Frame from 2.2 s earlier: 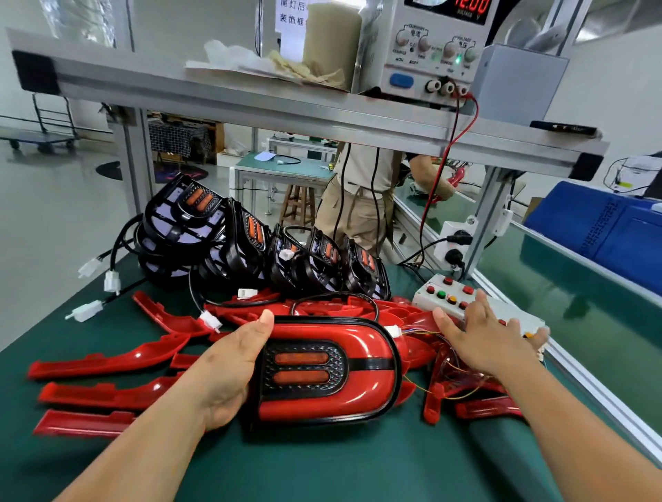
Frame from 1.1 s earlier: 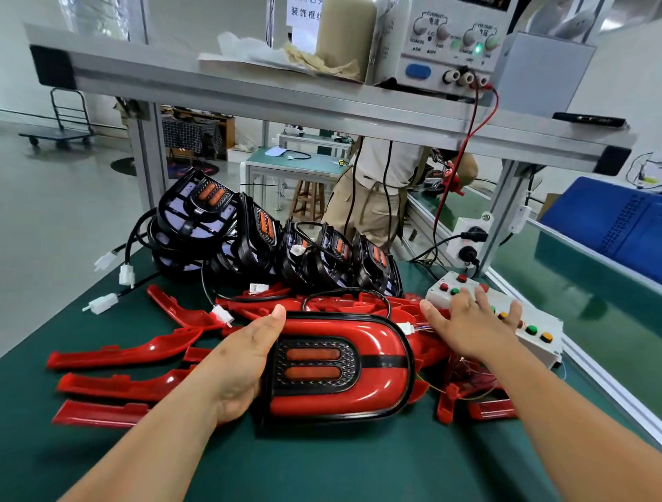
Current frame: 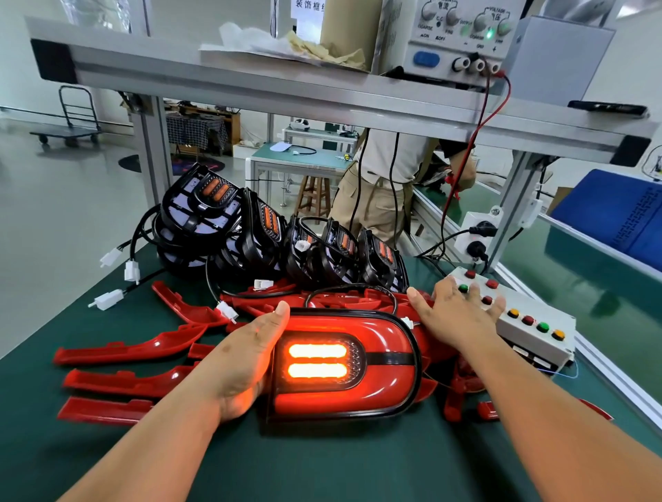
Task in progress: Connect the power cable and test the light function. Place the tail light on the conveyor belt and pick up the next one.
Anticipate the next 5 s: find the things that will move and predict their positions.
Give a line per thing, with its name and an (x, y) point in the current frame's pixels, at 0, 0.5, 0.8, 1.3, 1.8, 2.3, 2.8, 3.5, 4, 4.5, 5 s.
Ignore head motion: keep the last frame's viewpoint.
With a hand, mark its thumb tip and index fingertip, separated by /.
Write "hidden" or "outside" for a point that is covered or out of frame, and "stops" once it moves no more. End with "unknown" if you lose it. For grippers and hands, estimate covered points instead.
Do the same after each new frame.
red tail light with cable: (343, 364) (344, 365) (345, 363) (341, 379) (346, 380) (346, 380) (346, 380) (346, 380) (346, 380) (341, 377) (348, 267)
white test connector with colored wires: (411, 323) (411, 323) (411, 323) (420, 337) (422, 321) (425, 312) (411, 309) (397, 310) (406, 306) (460, 326) (460, 326)
left hand: (288, 302)/(300, 312) (289, 304)/(319, 322) (289, 299)/(318, 319) (300, 305)/(317, 326) (348, 285)/(348, 276) (403, 298)/(383, 311) (397, 299)/(381, 315) (391, 308)/(370, 318) (324, 221)/(329, 211) (281, 182)/(281, 173) (254, 246)/(252, 238)
right hand: (409, 289)/(438, 292) (405, 289)/(431, 289) (409, 282)/(431, 292) (410, 322)/(407, 324) (406, 317)/(405, 305) (397, 306)/(404, 305) (387, 305)/(398, 304) (381, 311)/(387, 306) (388, 306)/(396, 299) (347, 352)/(348, 325) (379, 264)/(383, 253)

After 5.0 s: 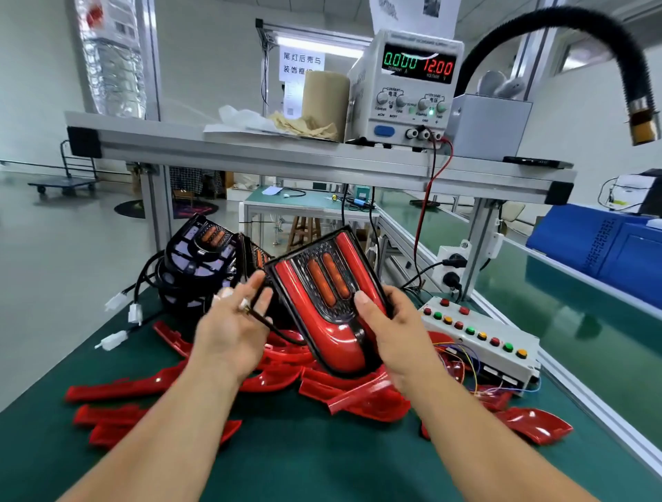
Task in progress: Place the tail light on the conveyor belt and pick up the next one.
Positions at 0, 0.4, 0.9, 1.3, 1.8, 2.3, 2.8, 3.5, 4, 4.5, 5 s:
red tail light with cable: (329, 300) (282, 314) (263, 296) (277, 302) (349, 299) (585, 301) outside (612, 297) (632, 288) outside outside
left hand: (247, 285)/(245, 279) (249, 298)/(274, 296) (223, 289)/(258, 277) (235, 285)/(272, 280) (318, 272)/(353, 285) (526, 282)/(546, 285) (630, 315)/(653, 323) (608, 281)/(598, 274) (579, 307)/(593, 285) outside outside
right hand: (353, 296)/(357, 286) (332, 305)/(316, 322) (355, 315)/(345, 318) (368, 302)/(391, 266) (388, 277)/(348, 293) (636, 304)/(601, 310) outside (635, 315)/(628, 312) outside/(643, 307) outside unknown

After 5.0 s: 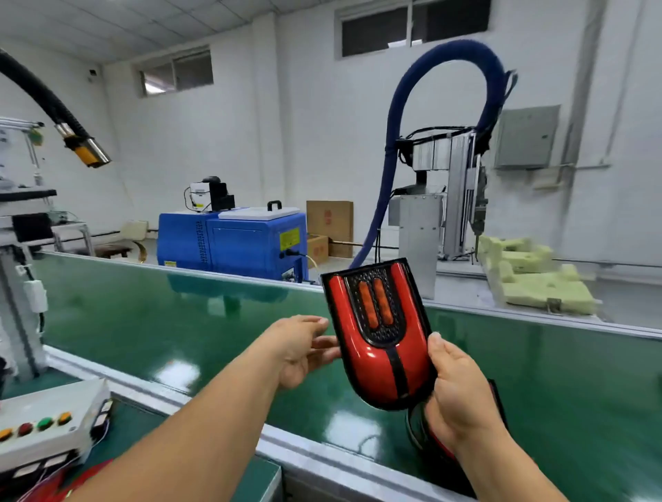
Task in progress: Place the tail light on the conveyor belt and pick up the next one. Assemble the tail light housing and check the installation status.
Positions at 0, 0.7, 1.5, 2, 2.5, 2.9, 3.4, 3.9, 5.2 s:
red tail light with cable: (381, 331) (548, 414) (563, 455) (571, 455) hidden hidden hidden hidden hidden
left hand: (327, 323)/(333, 322) (500, 403)/(482, 375) (500, 438)/(508, 417) (473, 408)/(477, 399) (83, 491)/(103, 458) outside outside outside unknown
right hand: (426, 333)/(396, 337) (606, 430)/(579, 448) (630, 468)/outside (614, 405)/(617, 453) (229, 383)/(247, 425) outside outside outside outside

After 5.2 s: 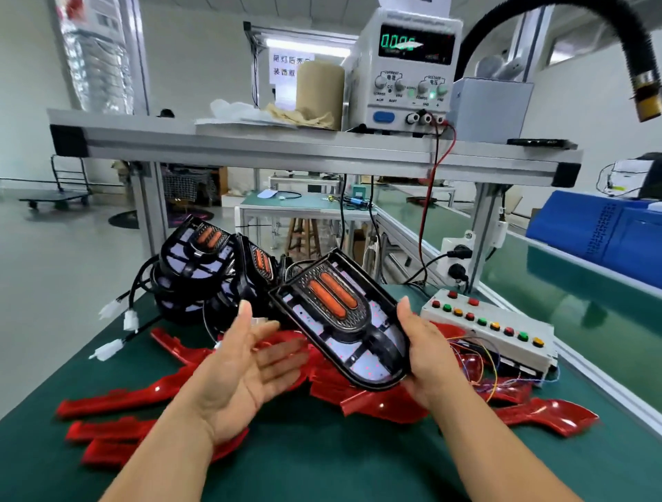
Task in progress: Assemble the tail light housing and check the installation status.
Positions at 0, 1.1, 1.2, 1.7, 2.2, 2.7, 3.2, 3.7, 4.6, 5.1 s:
black tail light housing: (343, 319) (289, 344) (291, 343) (297, 339) (295, 333) (306, 338) (309, 335) (316, 332) (321, 333) (322, 333)
curved red lens cover: (367, 398) (367, 398) (378, 389) (376, 390) (390, 342) (341, 342) (338, 350) (337, 343) (350, 350) (351, 350)
left hand: (256, 303)/(291, 320) (248, 308)/(281, 324) (249, 308)/(282, 323) (280, 327)/(301, 324) (282, 324)/(305, 321) (298, 329)/(309, 325) (319, 352)/(313, 322) (305, 338)/(309, 324) (321, 382)/(312, 325) (322, 391)/(313, 329)
right hand: (394, 298)/(362, 310) (394, 358)/(400, 353) (381, 363)/(398, 343) (383, 361)/(408, 340) (414, 318)/(414, 303) (367, 323)/(373, 296) (361, 323)/(364, 302) (360, 332)/(352, 327) (366, 331)/(353, 326) (366, 330)/(354, 324)

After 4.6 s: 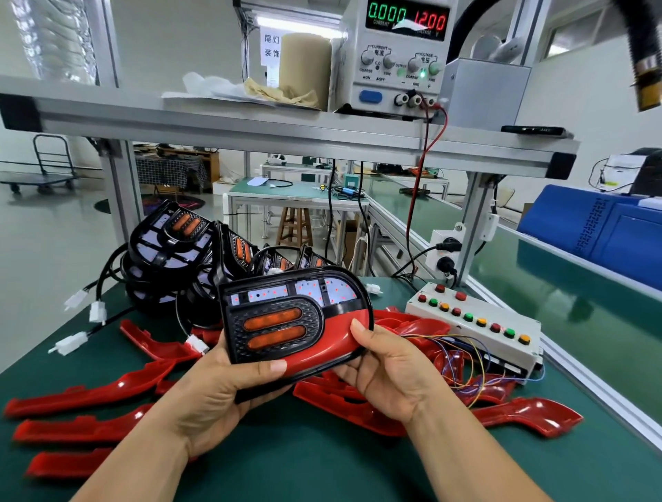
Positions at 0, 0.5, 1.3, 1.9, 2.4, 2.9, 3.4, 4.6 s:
black tail light housing: (296, 329) (297, 329) (297, 336) (305, 330) (318, 312) (313, 294) (276, 304) (340, 290)
curved red lens cover: (323, 350) (324, 350) (320, 362) (325, 354) (325, 340) (313, 326) (266, 343) (342, 309)
left hand: (292, 382)/(287, 320) (293, 391)/(289, 324) (282, 399)/(288, 329) (293, 379)/(284, 317) (269, 339)/(285, 310) (282, 317)/(273, 292) (311, 342)/(309, 313) (154, 367)/(173, 367)
right hand: (344, 328)/(330, 322) (344, 327)/(332, 319) (341, 338)/(323, 328) (349, 334)/(327, 328) (355, 323)/(338, 319) (351, 318)/(332, 305) (317, 331)/(296, 316) (392, 300)/(363, 299)

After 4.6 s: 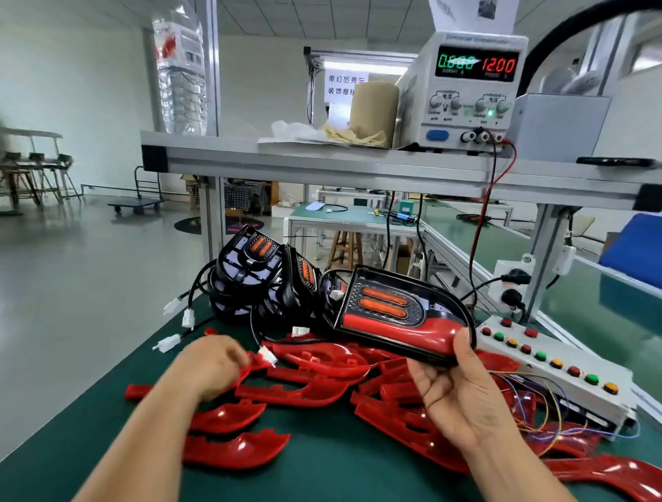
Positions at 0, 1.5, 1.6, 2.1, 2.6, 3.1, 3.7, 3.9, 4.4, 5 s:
black tail light housing: (403, 316) (366, 349) (367, 348) (365, 348) (370, 349) (366, 352) (368, 354) (373, 359) (402, 346) (378, 369)
curved red lens cover: (405, 334) (373, 374) (374, 374) (373, 374) (379, 374) (376, 377) (378, 380) (384, 391) (407, 379) (389, 404)
curved red lens cover: (191, 385) (409, 311) (414, 311) (418, 312) (422, 312) (432, 315) (441, 320) (432, 332) (435, 313) (395, 331)
left hand: (235, 371)/(252, 373) (402, 316)/(415, 280) (404, 317)/(417, 278) (406, 317)/(420, 279) (409, 318)/(421, 289) (416, 319)/(428, 291) (406, 324)/(433, 293) (416, 337)/(446, 309) (385, 303)/(380, 262) (338, 320)/(351, 317)
right hand: (458, 330)/(426, 326) (414, 344)/(385, 339) (415, 343)/(386, 338) (415, 345)/(384, 338) (419, 345)/(387, 336) (419, 345)/(385, 336) (421, 349)/(387, 340) (436, 334)/(386, 331) (450, 322)/(412, 322) (420, 337)/(393, 337)

